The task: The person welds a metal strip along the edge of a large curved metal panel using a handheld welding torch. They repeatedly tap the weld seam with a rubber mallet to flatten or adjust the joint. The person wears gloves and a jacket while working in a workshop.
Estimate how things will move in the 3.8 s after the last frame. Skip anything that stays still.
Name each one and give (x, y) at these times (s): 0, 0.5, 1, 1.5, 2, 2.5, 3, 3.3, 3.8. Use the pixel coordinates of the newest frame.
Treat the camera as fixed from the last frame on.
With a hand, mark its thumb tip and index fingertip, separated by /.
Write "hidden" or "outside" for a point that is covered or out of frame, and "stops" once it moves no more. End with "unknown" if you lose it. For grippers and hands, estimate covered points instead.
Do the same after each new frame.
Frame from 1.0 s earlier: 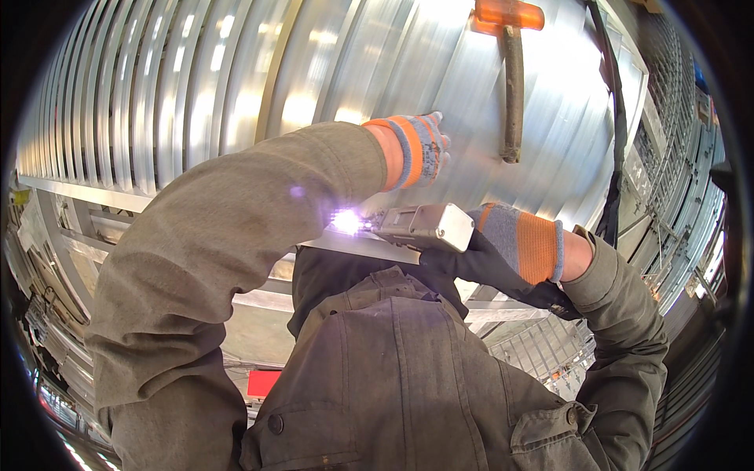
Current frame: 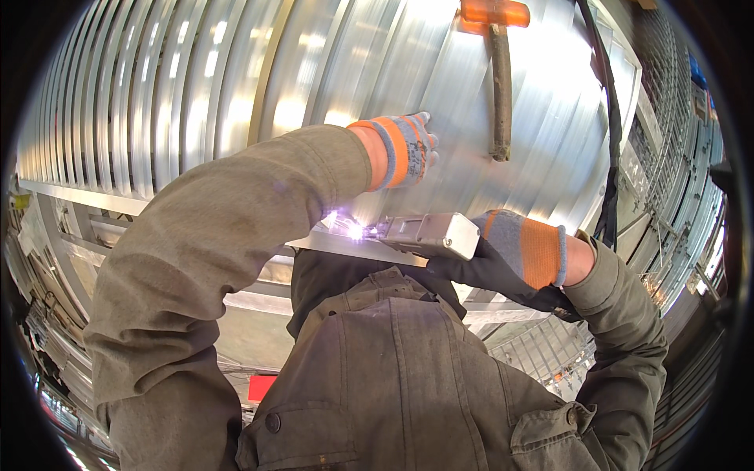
silver handheld welding torch: (431, 234) (438, 238) (465, 248) (505, 239) (508, 243) (506, 242) (486, 242) (466, 235) (453, 234)
left hand: (391, 164)/(404, 163) (385, 163)/(402, 164) (406, 162)/(423, 161) (418, 168)/(428, 174) (420, 171)/(430, 172) (420, 170)/(431, 171) (420, 171)/(432, 170) (423, 171)/(425, 174) (432, 175)/(435, 171)
right hand: (436, 268)/(422, 242) (440, 271)/(423, 241) (464, 284)/(448, 249) (511, 274)/(497, 250) (509, 279)/(498, 250) (508, 279)/(494, 248) (491, 275)/(473, 243) (470, 266)/(449, 241) (457, 265)/(439, 242)

